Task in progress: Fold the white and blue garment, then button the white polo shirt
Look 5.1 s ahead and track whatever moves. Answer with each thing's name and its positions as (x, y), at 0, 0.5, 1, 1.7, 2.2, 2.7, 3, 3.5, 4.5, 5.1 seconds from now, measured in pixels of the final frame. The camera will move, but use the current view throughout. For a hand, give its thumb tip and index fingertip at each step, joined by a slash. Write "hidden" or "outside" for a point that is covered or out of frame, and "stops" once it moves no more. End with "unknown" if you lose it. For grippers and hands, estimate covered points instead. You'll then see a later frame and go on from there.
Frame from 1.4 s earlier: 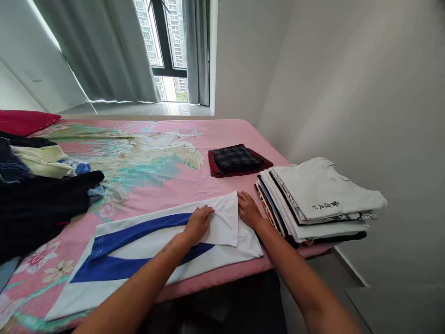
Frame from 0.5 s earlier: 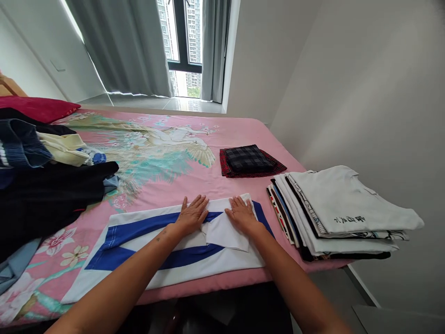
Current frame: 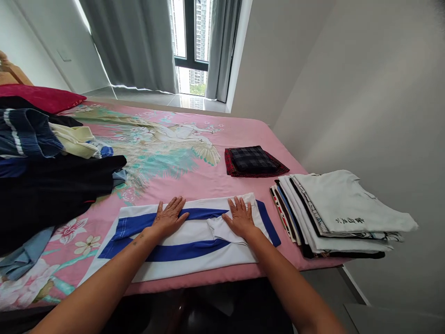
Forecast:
white polo shirt with blue collar: (186, 236) (181, 232) (182, 232) (199, 235) (193, 248) (192, 246) (192, 242) (192, 234) (197, 243) (194, 244)
left hand: (187, 212)/(185, 199) (223, 213)/(231, 207) (242, 209)/(242, 197) (193, 219)/(192, 204) (84, 275)/(81, 276) (87, 276)/(100, 277) (89, 255)/(100, 242) (119, 224)/(133, 214) (91, 237)/(127, 220) (89, 236)/(118, 224)
right hand: (223, 214)/(229, 199) (262, 203)/(259, 196) (249, 209)/(249, 199) (219, 219)/(225, 206) (160, 247)/(161, 230) (119, 244)/(121, 231) (118, 243)/(119, 230) (122, 231)/(128, 216) (111, 230)/(130, 215) (167, 258)/(158, 251)

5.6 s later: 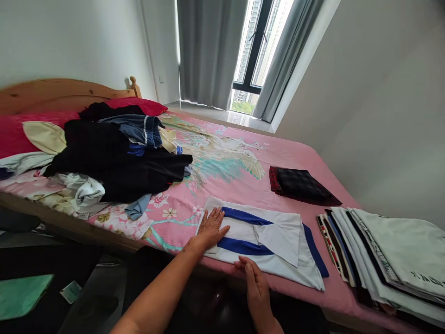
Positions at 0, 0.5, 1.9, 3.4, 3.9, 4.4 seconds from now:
white polo shirt with blue collar: (261, 241) (259, 241) (265, 235) hidden (290, 236) (296, 234)
left hand: (228, 228)/(226, 213) (215, 243)/(217, 224) (223, 217)/(225, 206) unknown
right hand: (247, 265)/(239, 257) (215, 198)/(215, 196) (232, 203)/(227, 196) unknown

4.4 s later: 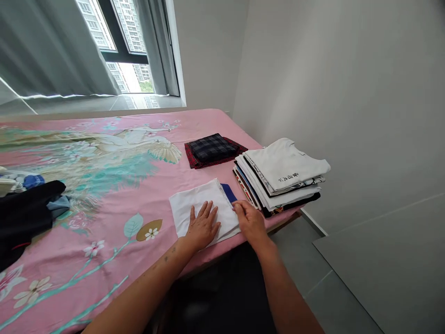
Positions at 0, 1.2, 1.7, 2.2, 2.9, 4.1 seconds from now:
white polo shirt with blue collar: (204, 212) (204, 223) (202, 222) (137, 172) (154, 235) (150, 264)
left hand: (218, 222)/(218, 208) (201, 272)/(193, 244) (190, 257)/(192, 252) (92, 198)/(92, 198) (99, 297)/(111, 287) (113, 292)/(118, 275)
right hand: (237, 206)/(231, 205) (172, 212)/(168, 204) (181, 208)/(178, 208) (170, 149)/(170, 147) (201, 239)/(192, 235) (184, 252)/(180, 234)

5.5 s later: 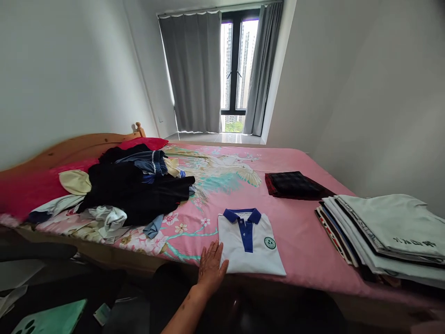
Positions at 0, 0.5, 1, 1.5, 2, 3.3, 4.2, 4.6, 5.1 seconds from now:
left hand: (224, 262)/(222, 245) (224, 260)/(222, 244) (225, 261)/(223, 246) (229, 269)/(226, 281) (240, 236)/(242, 231) (242, 233)/(242, 231) stops

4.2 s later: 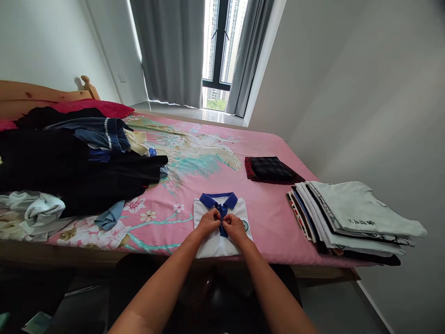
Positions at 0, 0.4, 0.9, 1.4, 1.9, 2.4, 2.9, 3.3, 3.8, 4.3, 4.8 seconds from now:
left hand: (219, 221)/(220, 219) (219, 219)/(217, 217) (220, 219)/(217, 217) (220, 220)/(217, 216) (219, 220)/(217, 218) (219, 217)/(219, 215) (217, 205)/(221, 202) (217, 207)/(218, 205) (217, 207)/(217, 206) (218, 207)/(219, 206) (218, 209)/(219, 210)
right hand: (224, 223)/(224, 222) (226, 223)/(224, 222) (225, 223)/(224, 222) (224, 223)/(225, 223) (225, 222)/(225, 223) (226, 215)/(226, 218) (224, 211)/(225, 207) (225, 209)/(226, 208) (222, 208)/(222, 209) stops

